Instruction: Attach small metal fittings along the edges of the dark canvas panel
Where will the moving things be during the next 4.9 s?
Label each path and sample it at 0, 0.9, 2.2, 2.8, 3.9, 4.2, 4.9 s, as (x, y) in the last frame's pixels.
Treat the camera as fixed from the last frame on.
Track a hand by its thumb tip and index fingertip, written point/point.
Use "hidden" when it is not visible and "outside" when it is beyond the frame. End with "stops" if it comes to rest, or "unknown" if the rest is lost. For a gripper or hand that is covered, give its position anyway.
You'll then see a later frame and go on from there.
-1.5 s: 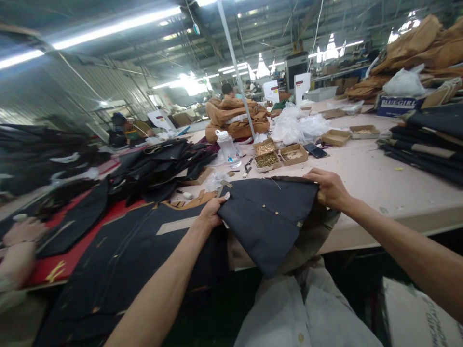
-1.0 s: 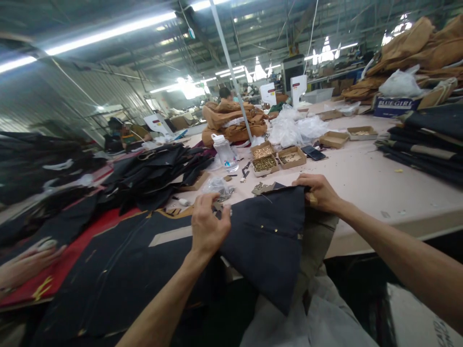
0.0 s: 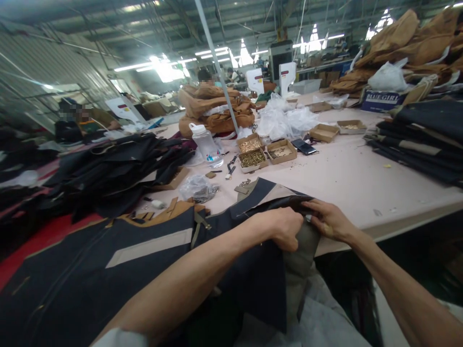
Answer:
dark canvas panel with olive lining: (260, 251) (260, 239) (262, 242) (264, 245) (265, 232) (264, 225) (266, 226)
left hand: (290, 243)/(289, 237) (292, 211)/(293, 210) (298, 209)/(294, 201) (293, 208)/(289, 201) (289, 199)/(286, 198) stops
right hand: (314, 221)/(301, 209) (307, 215)/(302, 212) (304, 210)/(308, 212) (318, 199)/(317, 199) (296, 171)/(297, 167) (280, 154)/(279, 152) (272, 152)/(273, 152)

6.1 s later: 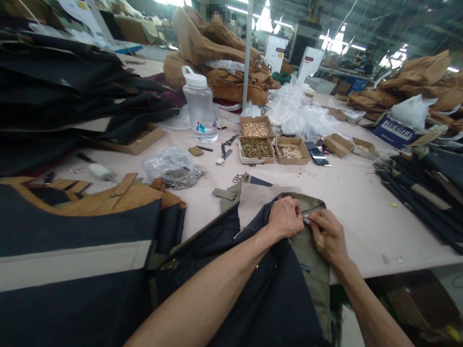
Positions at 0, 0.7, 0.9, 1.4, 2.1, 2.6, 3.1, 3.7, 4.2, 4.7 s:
small metal ring fitting: hidden hidden hidden hidden hidden (239, 182) (241, 173) (305, 214) (308, 216) (301, 214)
left hand: (301, 216)/(299, 215) (295, 218)/(297, 215) (294, 218)/(297, 215) (303, 216)/(299, 211) (296, 230)/(296, 225) (302, 233)/(299, 223) (301, 230)/(300, 221) (311, 214)/(306, 214) (310, 217)/(305, 214) (311, 213)/(307, 208)
right hand: (312, 222)/(307, 220) (307, 220)/(310, 219) (305, 221)/(311, 217) (310, 226)/(308, 222) (260, 178)/(259, 180) (245, 181)/(239, 177) (245, 173)/(241, 171) (314, 218)/(310, 216) (315, 215)/(314, 210) (303, 223)/(302, 212)

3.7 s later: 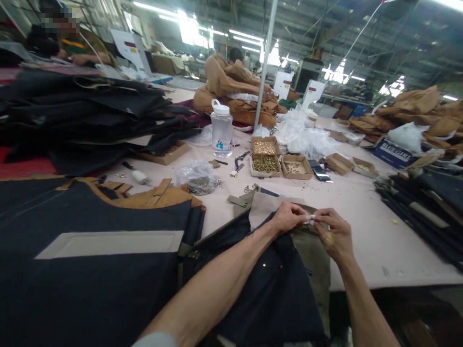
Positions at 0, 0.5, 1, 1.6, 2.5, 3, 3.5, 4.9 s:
small metal ring fitting: (308, 219) (311, 221) (305, 220) (303, 217) (309, 227) (314, 230) stops
left hand: (314, 219)/(310, 220) (313, 222)/(309, 220) (313, 218)/(311, 215) (307, 210)/(304, 210) (309, 226)/(309, 227) (311, 231)/(312, 230) (309, 228)/(309, 229) (309, 228)/(308, 228)
right hand: (316, 222)/(313, 221) (317, 220)/(317, 217) (307, 228)/(306, 219) (309, 224)/(306, 221) (312, 228)/(313, 226) (318, 234)/(319, 231) (317, 236)/(317, 232) (317, 236)/(314, 237)

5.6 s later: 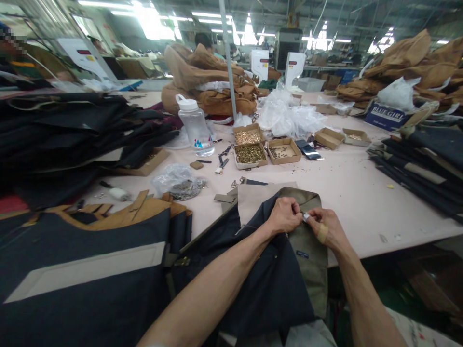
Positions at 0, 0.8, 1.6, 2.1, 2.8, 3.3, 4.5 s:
small metal ring fitting: (303, 215) (303, 214) (301, 213) (301, 210) (299, 211) (296, 206) hidden
left hand: (299, 215)/(299, 215) (300, 213)/(298, 213) (299, 213)/(299, 212) (300, 213)/(300, 212) (298, 215)/(300, 212) (295, 207)/(294, 205) (286, 206)/(287, 203)
right hand: (306, 217)/(306, 220) (307, 217)/(305, 220) (305, 219)/(303, 215) (307, 213)/(302, 211) (302, 211)/(305, 211) (298, 212)/(299, 205) (291, 211)/(291, 206)

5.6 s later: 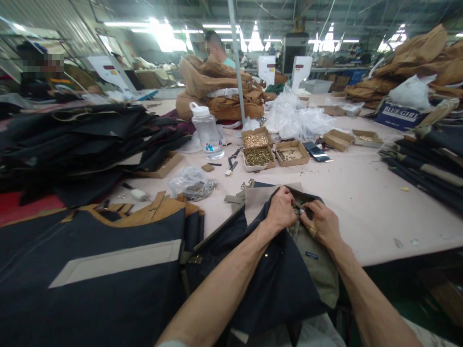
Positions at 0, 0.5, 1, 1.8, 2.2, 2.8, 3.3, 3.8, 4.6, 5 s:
small metal ring fitting: hidden hidden hidden hidden hidden (255, 186) (252, 187) (292, 180) (296, 206) (295, 202)
left hand: (291, 210)/(295, 206) (292, 211)/(297, 210) (292, 208)/(293, 208) (295, 221)/(296, 216) (298, 226)/(293, 217) (297, 223)/(298, 208) (296, 221)/(298, 205) (289, 216)/(295, 213) (293, 211)/(294, 206) (294, 208)/(294, 204)
right hand: (304, 212)/(303, 207) (304, 212)/(301, 210) (302, 209)/(301, 211) (296, 186)/(297, 182) (253, 180)/(254, 182) (255, 183)/(256, 181) (252, 185)/(253, 184) (294, 182)/(298, 185) (300, 212)/(299, 213) (301, 210)/(300, 209)

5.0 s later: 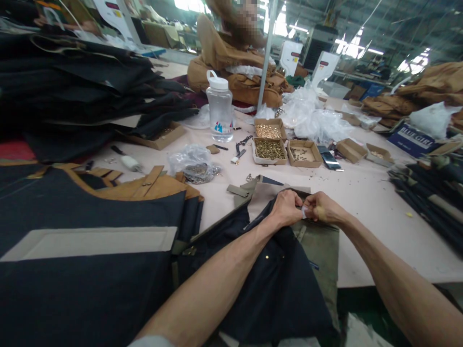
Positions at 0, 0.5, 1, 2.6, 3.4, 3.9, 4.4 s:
dark canvas panel with olive lining: (268, 260) (268, 259) (269, 259) (341, 237) (322, 242) (309, 228) (298, 232)
left hand: (303, 212)/(302, 208) (306, 209)/(302, 205) (295, 211)/(301, 205) outside outside (310, 307)/(310, 308) (287, 273)/(295, 247)
right hand: (308, 215)/(307, 214) (306, 212)/(307, 209) (319, 232)/(311, 224) (370, 191)/(363, 175) (321, 264)/(323, 238) (318, 261)/(310, 242) (318, 264)/(308, 247)

